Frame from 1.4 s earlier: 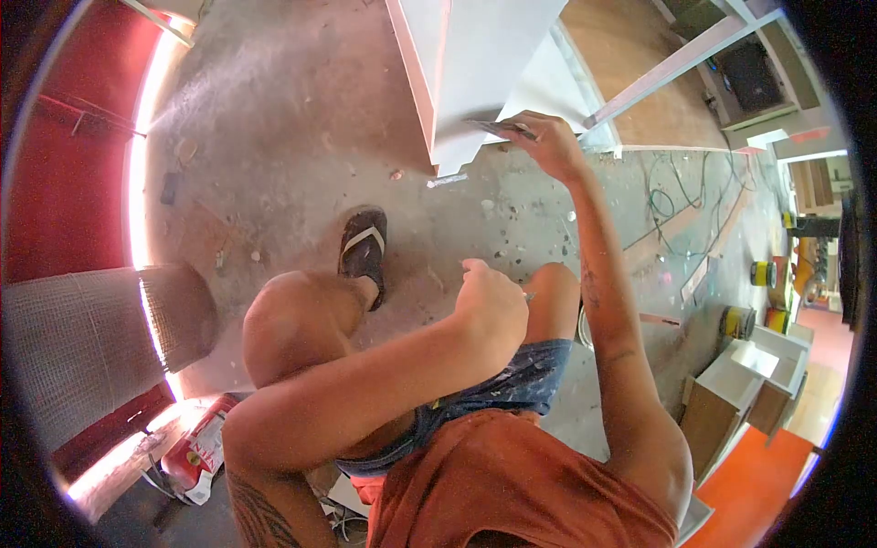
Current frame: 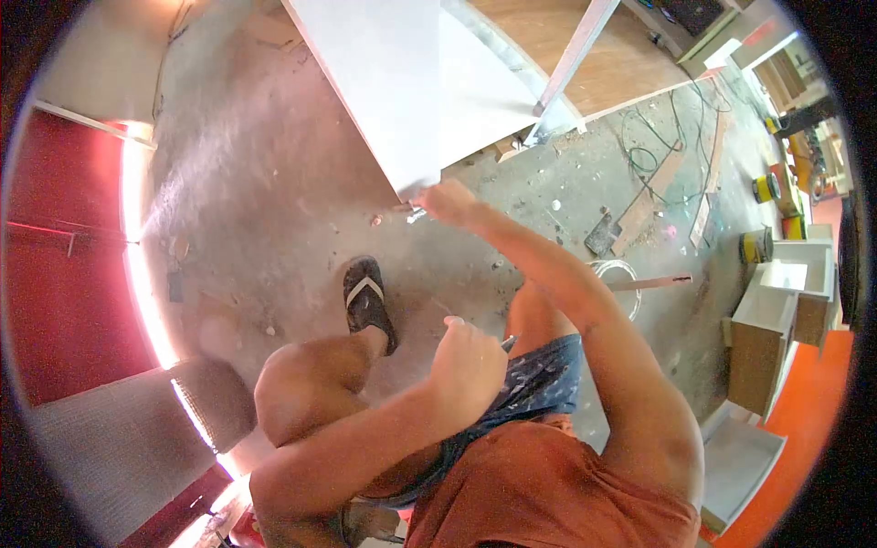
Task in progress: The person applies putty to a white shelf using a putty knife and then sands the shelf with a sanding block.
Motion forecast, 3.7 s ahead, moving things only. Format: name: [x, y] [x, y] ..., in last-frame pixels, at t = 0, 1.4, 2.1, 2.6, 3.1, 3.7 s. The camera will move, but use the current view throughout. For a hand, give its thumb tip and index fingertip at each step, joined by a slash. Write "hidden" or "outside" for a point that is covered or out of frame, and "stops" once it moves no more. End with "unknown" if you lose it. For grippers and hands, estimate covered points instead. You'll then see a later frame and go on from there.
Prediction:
putty-smeared metal putty knife: [508, 342] [481, 333] [464, 278] [482, 298] [452, 297] [456, 265]
left hand: [482, 367]/[475, 362] [473, 334]/[463, 325] [465, 275]/[456, 265] [459, 319]/[439, 309] [461, 306]/[441, 296] [431, 275]/[429, 269]

